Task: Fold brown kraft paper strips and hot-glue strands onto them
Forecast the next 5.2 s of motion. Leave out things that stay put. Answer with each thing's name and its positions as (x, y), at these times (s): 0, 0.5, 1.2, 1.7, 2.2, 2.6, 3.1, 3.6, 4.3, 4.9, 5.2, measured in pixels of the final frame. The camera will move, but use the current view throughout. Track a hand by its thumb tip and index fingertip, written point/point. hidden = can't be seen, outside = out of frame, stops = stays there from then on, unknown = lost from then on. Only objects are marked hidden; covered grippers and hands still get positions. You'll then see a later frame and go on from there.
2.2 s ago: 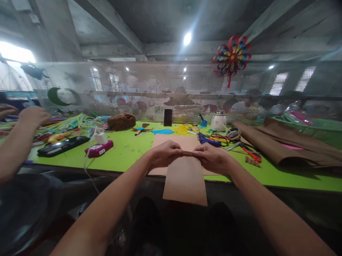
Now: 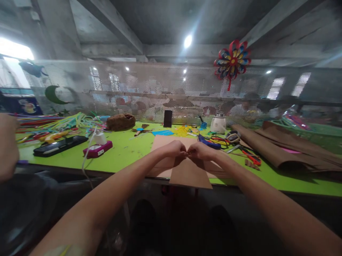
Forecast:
brown kraft paper strip: (190, 173) (192, 172) (189, 168) (190, 167) (190, 170) (191, 173) (193, 174) (193, 169) (196, 172) (198, 175) (197, 173)
left hand: (188, 155)/(186, 157) (186, 155)/(186, 155) (184, 156)/(185, 156) (176, 154)/(184, 156) (178, 157)/(184, 157) (180, 157)/(184, 157) (193, 152)/(188, 157) (191, 154)/(188, 158) stops
right hand: (190, 157)/(189, 159) (190, 155)/(189, 155) (195, 157)/(194, 158) (201, 158)/(199, 158) unknown

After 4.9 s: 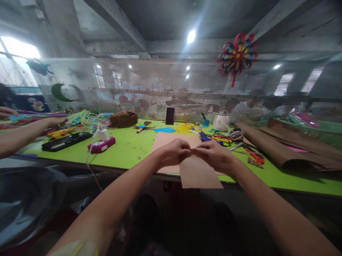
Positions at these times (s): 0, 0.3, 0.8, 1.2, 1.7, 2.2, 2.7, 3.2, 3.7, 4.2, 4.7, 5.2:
brown kraft paper strip: (198, 171) (198, 169) (203, 173) (203, 167) (203, 170) (181, 160) (192, 173) stops
left hand: (191, 153)/(191, 155) (191, 151)/(189, 155) (190, 153)/(185, 157) (188, 147)/(184, 152) (188, 146)/(186, 150) (183, 138)/(186, 137) (190, 153)/(187, 156) (189, 155)/(186, 155) (181, 154)/(182, 155) (177, 156)/(182, 157) (181, 157)/(182, 158) (196, 148)/(188, 152)
right hand: (197, 151)/(195, 155) (198, 149)/(199, 153) (201, 149)/(206, 153) unknown

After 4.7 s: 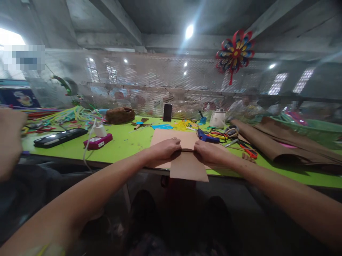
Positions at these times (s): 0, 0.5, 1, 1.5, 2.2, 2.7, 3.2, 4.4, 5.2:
brown kraft paper strip: (188, 166) (189, 166) (191, 168) (189, 167) (191, 168) (194, 169) (195, 171) (190, 163) (191, 155)
left hand: (178, 153)/(179, 154) (193, 144)/(185, 148) (191, 148)/(187, 152) (191, 149)/(186, 152) (186, 150)/(184, 153) (190, 150)/(187, 154) (190, 151)/(184, 154) (186, 139)/(178, 143) (184, 134)/(183, 139)

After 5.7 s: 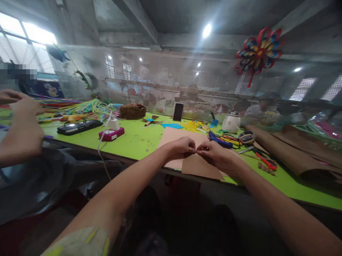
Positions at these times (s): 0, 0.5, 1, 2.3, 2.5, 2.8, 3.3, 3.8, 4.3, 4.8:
brown kraft paper strip: (200, 166) (200, 166) (199, 165) (202, 168) (201, 167) (204, 170) (202, 166) (201, 170) (205, 170) (206, 172)
left hand: (198, 154)/(195, 154) (195, 152)/(192, 153) (192, 150)/(193, 153) (195, 147)/(193, 152) (205, 147)/(195, 151) (206, 150)/(199, 154) (206, 149)/(202, 154) (205, 151)/(203, 155) (203, 151)/(197, 155) (207, 154)/(200, 157)
right hand: (198, 153)/(197, 155) (204, 154)/(203, 155) (208, 155)/(207, 157) (212, 158)/(209, 158) (213, 156)/(211, 157) (215, 154)/(212, 157) (211, 150)/(206, 145) (205, 151)/(207, 157) (209, 152)/(214, 158) (206, 154)/(207, 158)

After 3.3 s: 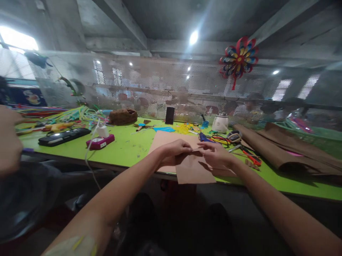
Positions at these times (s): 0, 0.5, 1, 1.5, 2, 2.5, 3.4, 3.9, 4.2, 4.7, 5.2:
brown kraft paper strip: (193, 169) (193, 173) (196, 172) (197, 175) (194, 172) (195, 165) (184, 159) (188, 173) (196, 173) (194, 173) (194, 166)
left hand: (196, 152)/(193, 157) (196, 154)/(194, 158) (193, 154)/(188, 159) (197, 157)/(191, 161) (193, 155)/(189, 157) (189, 150)/(183, 155) (188, 155)/(191, 157) (187, 139)/(189, 142) (191, 152)/(188, 156) (190, 158)/(188, 159) (183, 155)/(184, 157)
right hand: (201, 152)/(197, 147) (195, 154)/(198, 159) (199, 154)/(204, 160) (196, 157)/(198, 161) (198, 155)/(201, 158) (204, 151)/(207, 154) (198, 157)/(192, 150) (196, 153)/(195, 155) (194, 157)/(195, 159) (190, 157)/(190, 161) (197, 158)/(196, 161)

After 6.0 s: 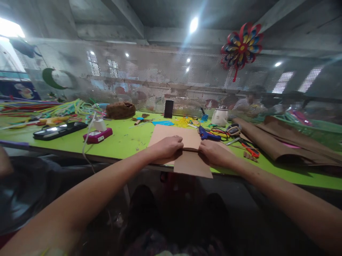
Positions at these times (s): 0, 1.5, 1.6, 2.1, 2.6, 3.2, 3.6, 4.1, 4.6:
brown kraft paper strip: (192, 163) (190, 166) (190, 167) (191, 166) (193, 167) (192, 164) (190, 165) (191, 168) (185, 154)
left hand: (181, 152)/(179, 153) (193, 149)/(190, 154) (194, 150)/(190, 154) (187, 150)/(186, 153) (189, 151)/(188, 152) (187, 149)/(181, 151) (185, 148)/(178, 150) (185, 145)/(180, 147) (183, 136)/(185, 139)
right hand: (201, 153)/(202, 154) (193, 149)/(195, 154) (193, 152)/(195, 155) (195, 151)/(195, 154) (191, 150)/(194, 155) (195, 147)/(203, 153) (199, 148)/(205, 155) (199, 150)/(190, 138) (194, 141)/(192, 141)

